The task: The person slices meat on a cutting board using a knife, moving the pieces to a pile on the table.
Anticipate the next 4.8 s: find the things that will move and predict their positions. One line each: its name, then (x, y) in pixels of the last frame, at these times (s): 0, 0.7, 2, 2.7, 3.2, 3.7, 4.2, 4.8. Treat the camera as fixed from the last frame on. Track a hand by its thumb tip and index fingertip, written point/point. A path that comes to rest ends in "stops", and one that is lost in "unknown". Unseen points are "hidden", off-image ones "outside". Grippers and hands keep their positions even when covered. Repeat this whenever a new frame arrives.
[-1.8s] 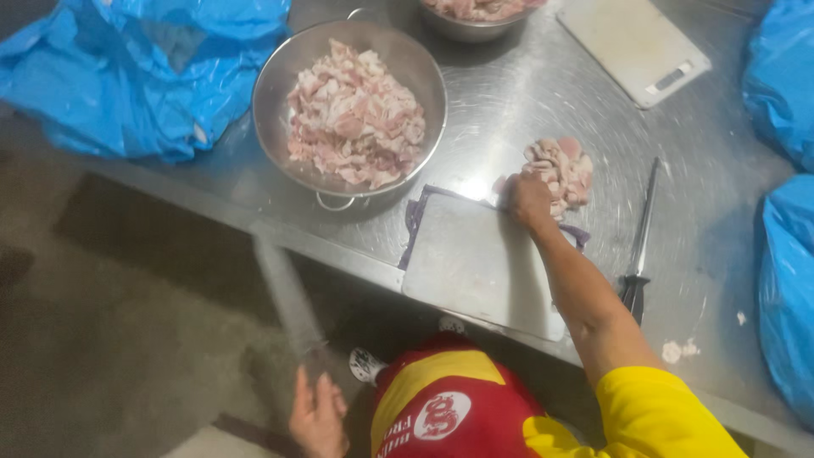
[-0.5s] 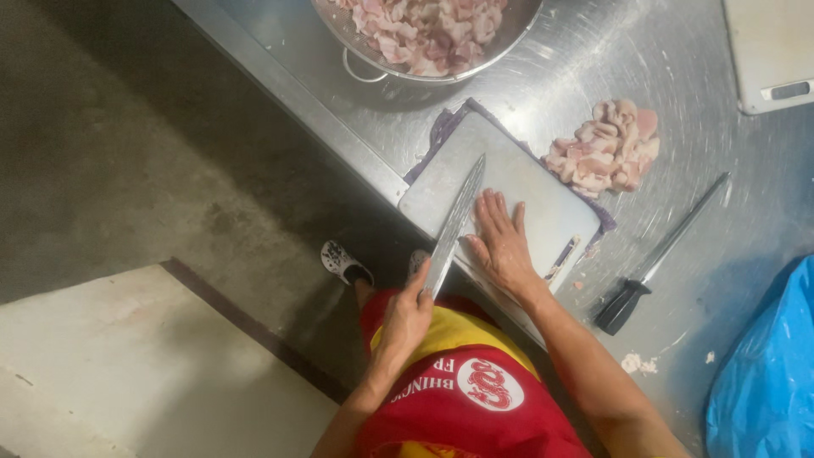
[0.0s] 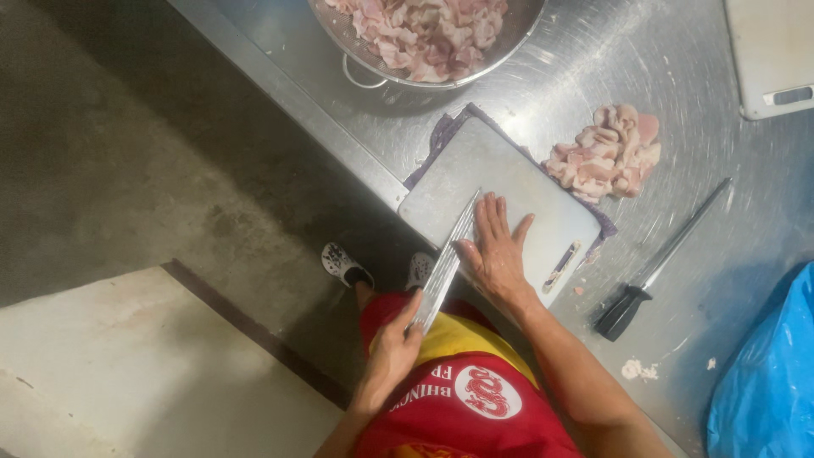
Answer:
large kitchen knife: (445, 270) (451, 294) (408, 285) (408, 282) (418, 274) (419, 266) (455, 268) (478, 253)
small pink meat slice: hidden (477, 215) (506, 150) hidden hidden hidden hidden hidden
long strip of meat: hidden hidden hidden (598, 152) (536, 194) (528, 181) (493, 200) (481, 206)
left hand: (422, 316)/(419, 276) (427, 333)/(428, 296) (390, 342)/(385, 308) (388, 338)/(385, 303) (393, 323)/(392, 286) (387, 314)/(396, 277) (406, 310)/(420, 276) (439, 294)/(449, 261)
right hand: (459, 240)/(483, 199) (460, 231)/(498, 197) (513, 135)/(513, 140) (602, 137)/(599, 148) (580, 172)/(566, 169) (541, 189)/(541, 187) (511, 292)/(515, 277) (488, 280)/(508, 245)

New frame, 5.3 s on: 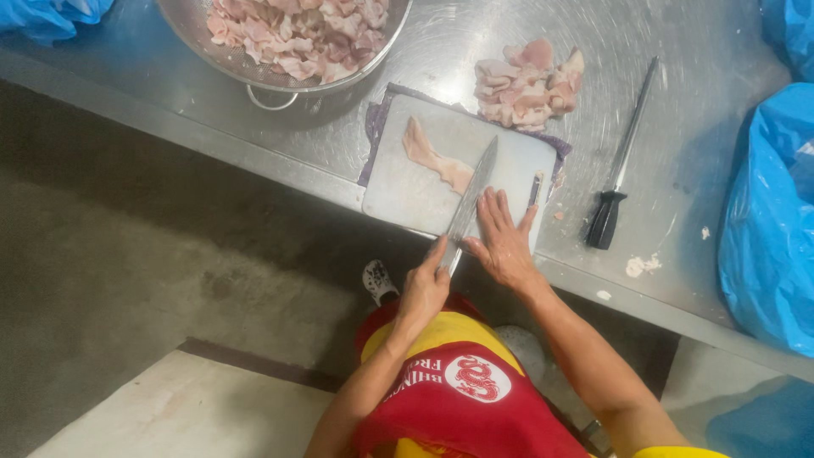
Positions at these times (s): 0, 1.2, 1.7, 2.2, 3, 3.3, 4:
large kitchen knife: (466, 214) (456, 270) (446, 294) (426, 223) (445, 199) (435, 257) (444, 269)
long strip of meat: (452, 172) (458, 171) (463, 174) (428, 156) (429, 153) (432, 157) (440, 155)
left hand: (441, 269)/(441, 233) (438, 296)/(441, 260) (394, 341)/(409, 304) (403, 277)/(401, 243) (432, 256)/(427, 223) (424, 296)/(418, 263) (421, 313)/(422, 274)
right hand: (466, 240)/(484, 199) (479, 183)/(522, 160) (547, 164)/(574, 159) (454, 209)/(461, 170) (444, 211)/(460, 167) (442, 211)/(460, 167) (463, 181)/(492, 152)

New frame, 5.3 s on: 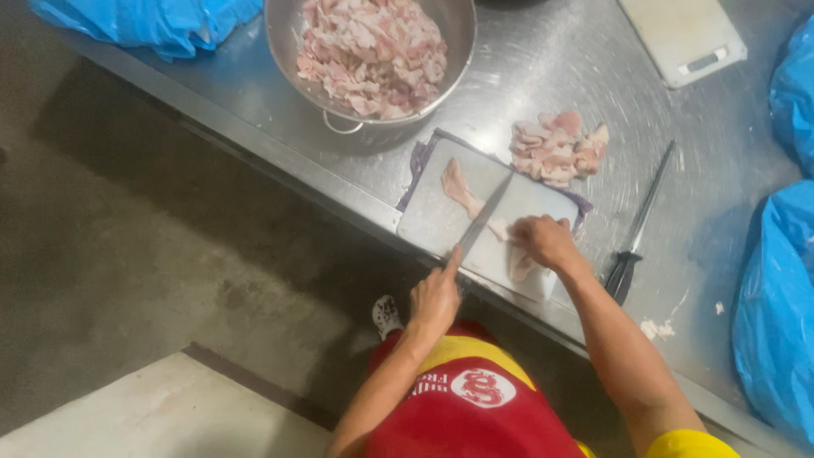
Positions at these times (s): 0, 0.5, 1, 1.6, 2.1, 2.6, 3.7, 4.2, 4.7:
large kitchen knife: (473, 232) (427, 293) (411, 248) (430, 227) (429, 265) (427, 284) (443, 282) (469, 234) (450, 291)
long strip of meat: (468, 201) (470, 197) (458, 218) (455, 219) (434, 206) (437, 206) stops
pale fatty meat trimming: (520, 261) (527, 240) stops
left hand: (449, 282)/(456, 245) (396, 341)/(398, 303) (396, 311)/(387, 274) (413, 281)/(406, 250) (412, 319)/(406, 284) (412, 333)/(407, 298) (429, 314)/(428, 280) (459, 275)/(456, 243) (432, 326)/(433, 292)
right hand: (516, 234)/(515, 230) (502, 196)/(508, 189) (461, 211)/(465, 205) (469, 246)/(467, 219) (451, 255)/(456, 215) (448, 252)/(456, 210) (455, 215)/(484, 181) (462, 208)/(495, 180) (464, 194)/(504, 172)

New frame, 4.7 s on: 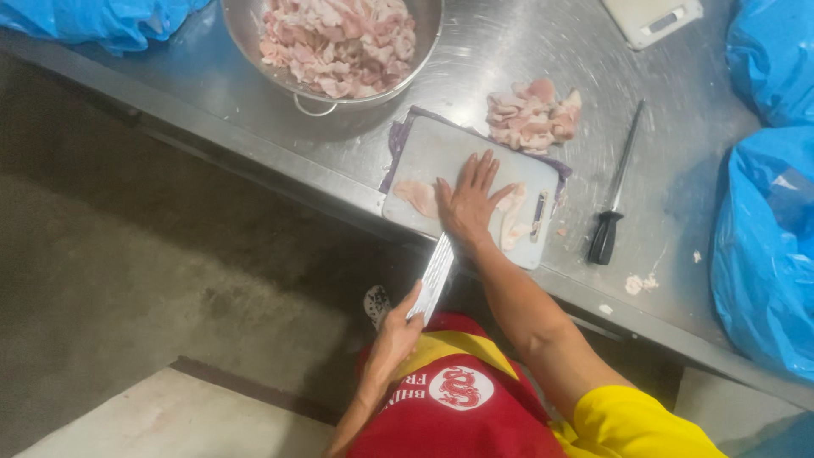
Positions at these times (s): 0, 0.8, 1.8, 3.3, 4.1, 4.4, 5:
large kitchen knife: (434, 280) (397, 285) (399, 290) (406, 258) (428, 232) (414, 272) (444, 228)
long strip of meat: (420, 197) (448, 211) (429, 126) hidden hidden hidden hidden
flat pale meat piece: hidden hidden hidden (447, 218) (427, 207) (428, 212) (433, 213)
left hand: (419, 316)/(418, 283) (374, 335)/(373, 298) (384, 351)/(375, 319) (394, 313)/(387, 280) (408, 285)/(407, 252) (391, 322)/(390, 288) (430, 269)/(430, 240)
right hand: (440, 182)/(477, 156) (517, 214)/(522, 210) (464, 129)/(462, 100) (472, 232)/(463, 213) (445, 258)/(450, 218) (443, 260)/(448, 221) (458, 251)/(452, 228)

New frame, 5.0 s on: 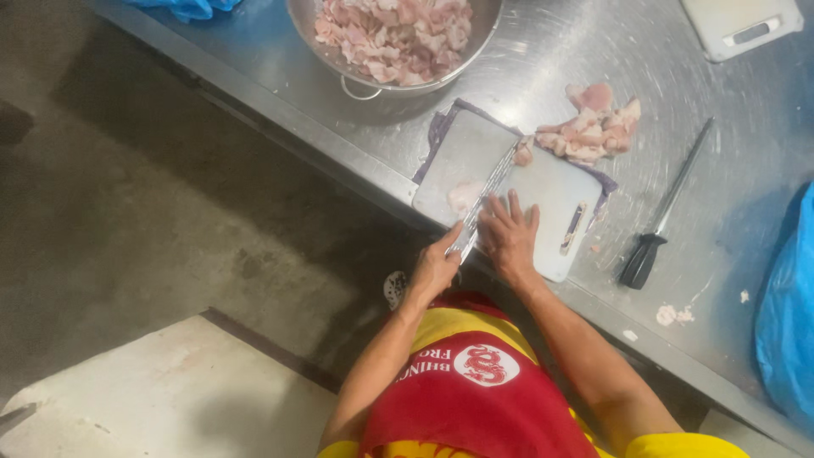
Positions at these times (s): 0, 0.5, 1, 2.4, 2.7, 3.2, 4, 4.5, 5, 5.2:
large kitchen knife: (476, 214) (433, 285) (369, 259) (425, 231) (436, 210) (434, 257) (454, 203) (437, 267) (430, 262) (435, 251)
flat pale meat piece: (466, 197) (483, 197) (483, 197) (479, 192) (477, 191) (475, 188) (467, 191) stops
left hand: (455, 254)/(459, 225) (408, 322)/(410, 287) (369, 320)/(354, 290) (415, 280)/(409, 249) (427, 258)/(421, 227) (416, 302)/(414, 271) (441, 247)/(441, 216) (415, 311)/(416, 279) (408, 310)/(407, 278) (418, 296)/(415, 265)
right hand: (487, 240)/(483, 215) (558, 178)/(555, 180) outside (451, 232)/(459, 190) (448, 234)/(458, 190) (447, 232)/(460, 186) (452, 230)/(470, 183) (458, 227)/(477, 183) stops

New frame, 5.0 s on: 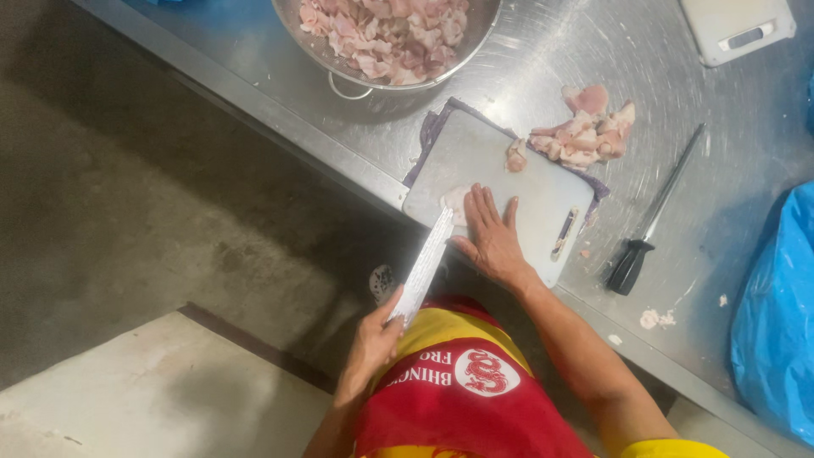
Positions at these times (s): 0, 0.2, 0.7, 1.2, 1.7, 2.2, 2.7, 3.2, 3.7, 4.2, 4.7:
large kitchen knife: (421, 272) (427, 262) (452, 218) (464, 207) (437, 292) (387, 276) (397, 271) (390, 268) (386, 264) (431, 230) (407, 246)
small curled meat chunk: (516, 155) (516, 155) (516, 155) (516, 155) (516, 155) (516, 155) (516, 155) (516, 155) (520, 149) (486, 159) (506, 150)
thin pale meat slice: hidden hidden hidden hidden hidden (506, 184) (455, 165) hidden hidden hidden hidden
left hand: (399, 322)/(397, 288) (409, 309)/(406, 276) (437, 264)/(434, 234) (447, 255)/(447, 221) (413, 328)/(417, 292) (369, 335)/(364, 300) (383, 328)/(375, 294) (378, 322)/(370, 289) (379, 322)/(368, 290) (406, 298)/(403, 260) (395, 304)/(386, 270)
right hand: (453, 238)/(472, 193) (452, 238)/(471, 193) (451, 237)/(472, 193) (455, 232)/(473, 194) (470, 214)/(491, 186) (525, 187)/(512, 187) (479, 104)/(483, 101) (462, 205)/(464, 207) (517, 143)/(524, 146) (504, 154)/(505, 155) (527, 141)/(518, 144)

